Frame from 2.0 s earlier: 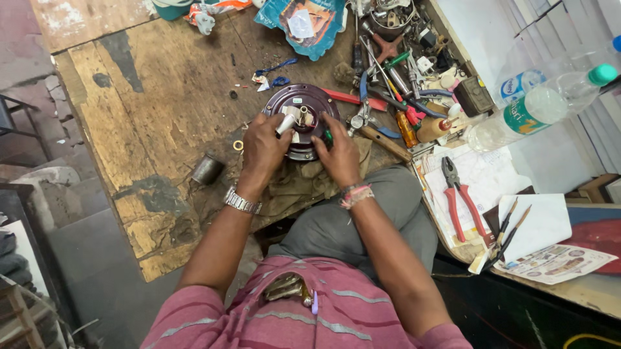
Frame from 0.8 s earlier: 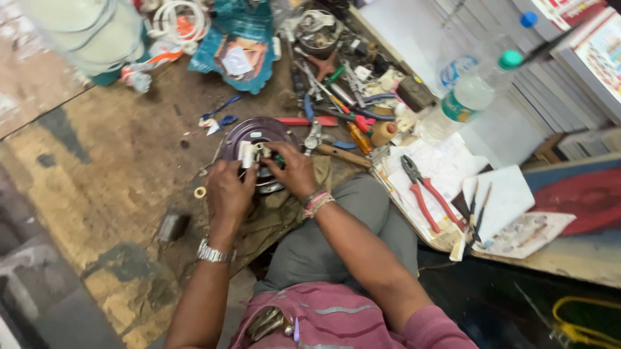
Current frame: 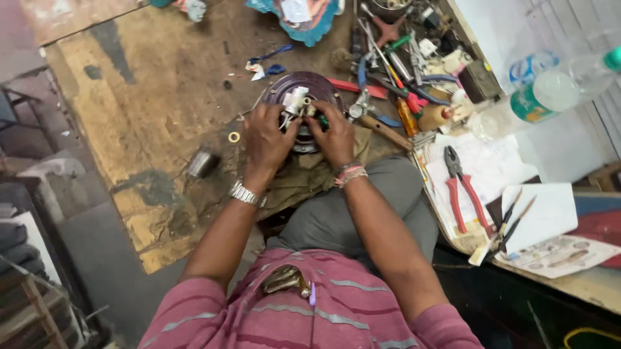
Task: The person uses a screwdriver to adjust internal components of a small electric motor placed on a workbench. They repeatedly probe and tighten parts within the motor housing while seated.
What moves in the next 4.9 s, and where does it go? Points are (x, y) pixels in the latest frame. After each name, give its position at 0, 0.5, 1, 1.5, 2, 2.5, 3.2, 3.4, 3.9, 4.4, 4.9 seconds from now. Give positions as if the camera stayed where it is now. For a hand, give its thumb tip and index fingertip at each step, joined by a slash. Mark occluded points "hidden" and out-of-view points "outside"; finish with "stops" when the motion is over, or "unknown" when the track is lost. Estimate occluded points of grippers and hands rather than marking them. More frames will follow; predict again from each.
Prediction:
green-handled screwdriver: (322, 120) (320, 118) (342, 129) (301, 145) (313, 143) (324, 141) (329, 147) (322, 147) (330, 140) stops
left hand: (296, 122)/(282, 111) (294, 115)/(281, 106) (280, 141)/(282, 131) (280, 133)/(282, 126) (296, 135)/(298, 125) (296, 135)/(295, 131) (305, 133)/(302, 128) (305, 136)/(303, 131) (307, 137)/(307, 128) (308, 131)/(306, 124) (308, 130)/(305, 125)
right hand: (308, 119)/(314, 104) (306, 115)/(311, 100) (329, 120)/(332, 115) (291, 142)/(294, 132) (303, 137)/(306, 129) (306, 130)/(316, 125) (319, 142)/(320, 136) (323, 149)/(317, 135) (313, 135)/(316, 133) (320, 132)/(317, 128) (318, 132)/(319, 127)

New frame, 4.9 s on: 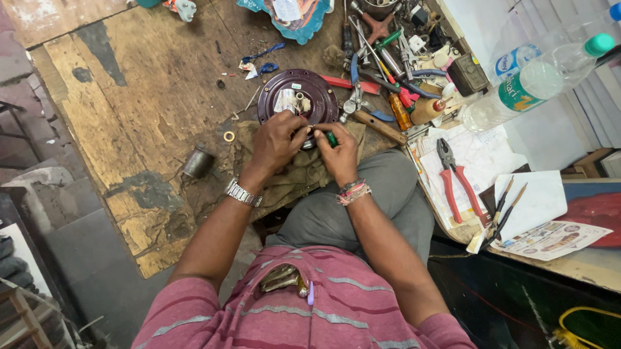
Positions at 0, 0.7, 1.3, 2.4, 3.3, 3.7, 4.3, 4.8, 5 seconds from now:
green-handled screwdriver: (331, 139) (330, 137) (330, 134) (318, 140) (320, 134) (327, 136) (323, 142) (323, 137) (315, 146)
right hand: (317, 131)/(317, 127) (315, 132)/(315, 126) (315, 130)/(311, 130) (315, 133)/(309, 118) (311, 130)/(312, 127) (319, 135)/(319, 118) (310, 141)/(318, 124) (307, 137)/(307, 132) (316, 145)/(312, 130)

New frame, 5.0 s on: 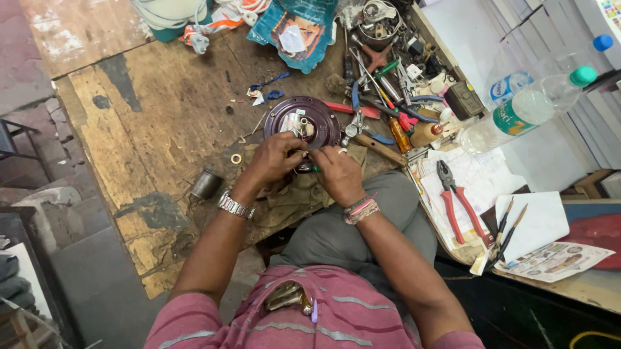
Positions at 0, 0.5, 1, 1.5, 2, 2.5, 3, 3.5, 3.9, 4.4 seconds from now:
green-handled screwdriver: (316, 168) (317, 167) (323, 218) (320, 163) (323, 159) (323, 157) (316, 155) (318, 161) (316, 158) (321, 154)
right hand: (318, 166)/(313, 152) (311, 159)/(315, 153) (321, 144)/(315, 127) (319, 167)/(313, 149) (317, 160)/(319, 152) (311, 157)/(314, 150) (312, 158)/(318, 151) (322, 165)/(313, 150) (319, 164)/(313, 147) (313, 154)/(316, 147)

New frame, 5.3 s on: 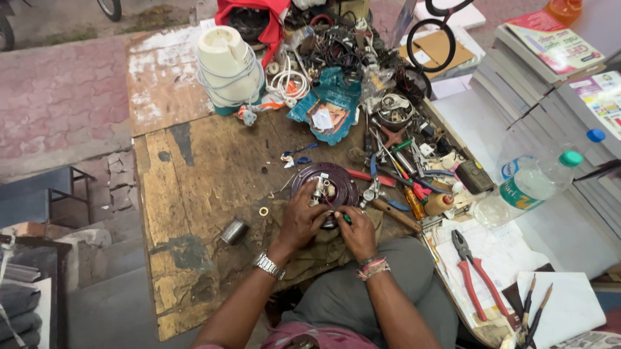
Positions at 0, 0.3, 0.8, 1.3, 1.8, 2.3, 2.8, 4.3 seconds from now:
green-handled screwdriver: (346, 218) (361, 216) (365, 214) (370, 217) (377, 216) (379, 218) (359, 213) (348, 213)
right hand: (337, 213)/(339, 210) (351, 208)/(353, 209) (356, 209)/(359, 203) (357, 210)/(360, 204) (364, 211)/(369, 206) (365, 209)/(369, 213) (367, 212)/(370, 211) (351, 213)/(348, 207)

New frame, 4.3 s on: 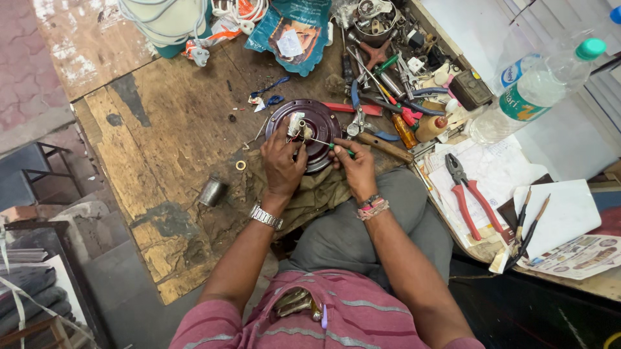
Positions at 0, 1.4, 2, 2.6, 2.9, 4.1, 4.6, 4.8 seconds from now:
right hand: (337, 146)/(333, 140) (335, 147)/(330, 142) (340, 143)/(337, 137) (336, 143)/(338, 132) (332, 148)/(335, 136) (332, 148)/(339, 133) stops

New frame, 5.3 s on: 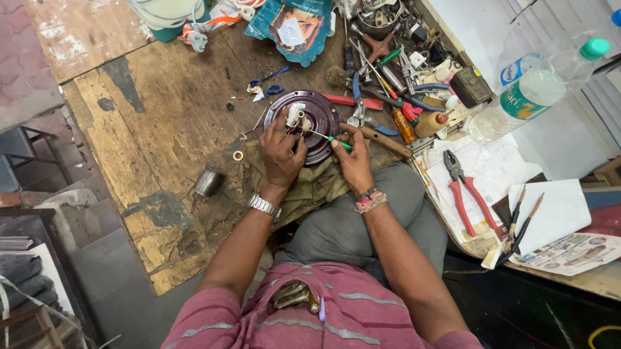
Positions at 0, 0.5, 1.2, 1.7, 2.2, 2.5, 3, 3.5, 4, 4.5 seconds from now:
green-handled screwdriver: (333, 140) (332, 140) (330, 139) (331, 137) (330, 138) (331, 141) (324, 142) (319, 141) stops
right hand: (332, 140)/(339, 123) (332, 139)/(339, 123) (337, 138)/(344, 122) (338, 133)/(345, 123) (334, 131)/(339, 126) (330, 139)/(332, 136) (324, 141)/(327, 149) (318, 143)/(323, 140) (317, 143)/(322, 140) (315, 138)/(315, 139)

